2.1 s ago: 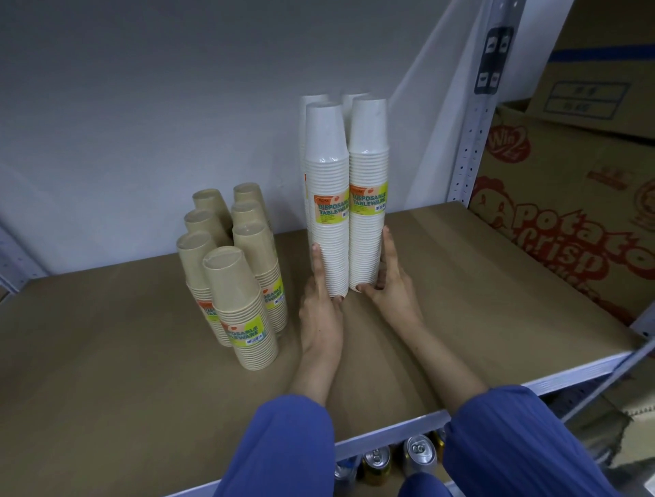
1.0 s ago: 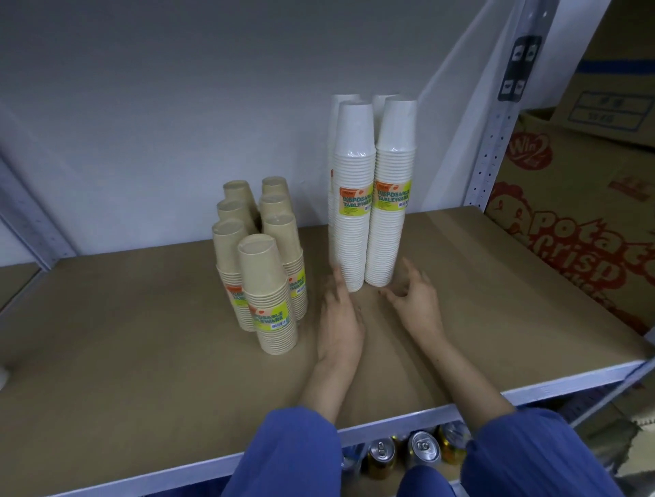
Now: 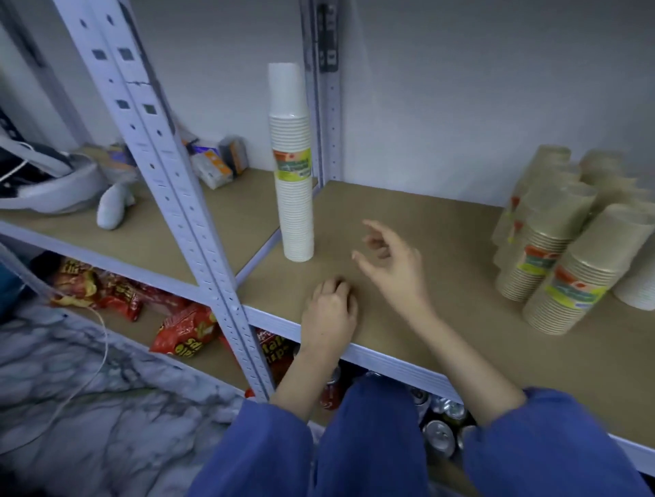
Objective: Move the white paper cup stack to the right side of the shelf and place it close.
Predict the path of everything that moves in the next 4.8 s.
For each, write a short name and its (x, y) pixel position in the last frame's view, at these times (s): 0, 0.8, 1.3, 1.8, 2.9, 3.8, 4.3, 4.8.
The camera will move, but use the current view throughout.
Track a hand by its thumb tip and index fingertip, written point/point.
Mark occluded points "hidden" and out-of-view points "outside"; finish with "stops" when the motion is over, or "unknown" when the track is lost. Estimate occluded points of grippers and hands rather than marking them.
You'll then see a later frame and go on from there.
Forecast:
tall white paper cup stack: (293, 167) (328, 158) (586, 226) outside outside outside outside outside
left hand: (349, 293)/(348, 285) (350, 294)/(347, 283) (450, 334)/(447, 309) (608, 384)/(617, 365) (611, 383)/(619, 370) stops
right hand: (352, 257)/(361, 223) (308, 177)/(352, 98) (517, 248)/outside outside outside outside outside outside

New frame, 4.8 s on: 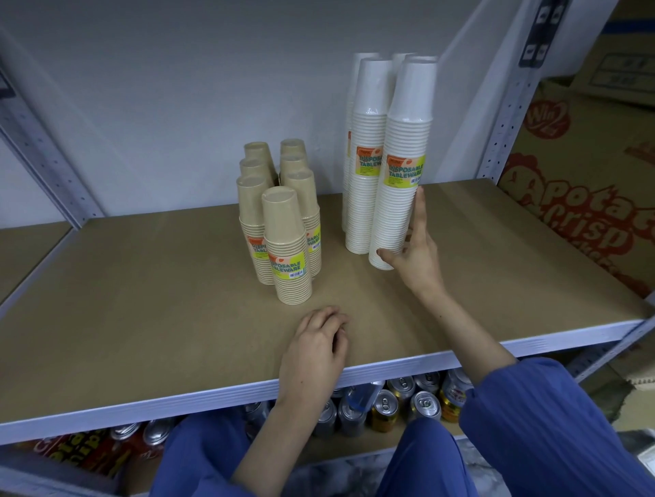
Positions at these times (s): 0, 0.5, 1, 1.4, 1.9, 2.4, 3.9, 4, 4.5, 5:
left hand: (340, 324)/(347, 311) (332, 323)/(337, 304) (259, 315)/(239, 288) (278, 303)/(242, 267) (283, 299)/(253, 262) (284, 294)/(254, 258) (282, 281)/(254, 249) (282, 281)/(254, 249) (282, 279)/(253, 247) (277, 311)/(265, 281)
right hand: (378, 251)/(418, 186) (379, 266)/(418, 217) (313, 307)/(343, 264) (293, 301)/(329, 248) (293, 297)/(323, 248) (293, 294)/(322, 245) (290, 281)/(318, 234) (289, 281)/(317, 234) (290, 279)/(318, 233) (328, 302)/(341, 269)

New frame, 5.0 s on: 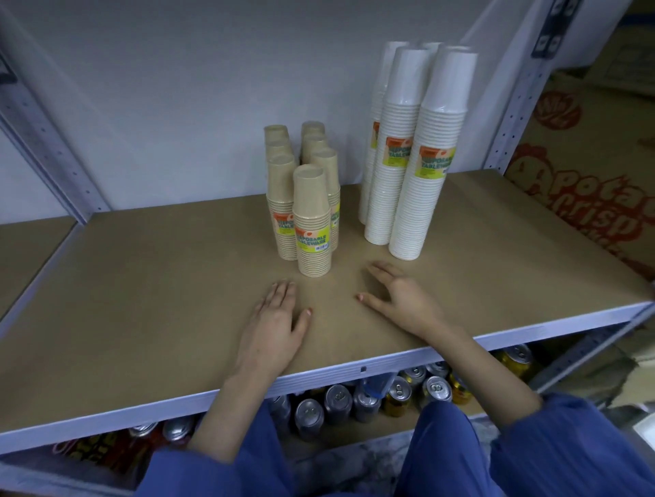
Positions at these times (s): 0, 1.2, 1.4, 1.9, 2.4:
left hand: (306, 303)/(291, 274) (395, 262)/(362, 235) stops
right hand: (356, 292)/(365, 260) (413, 260)/(432, 225) (411, 257)/(429, 224) stops

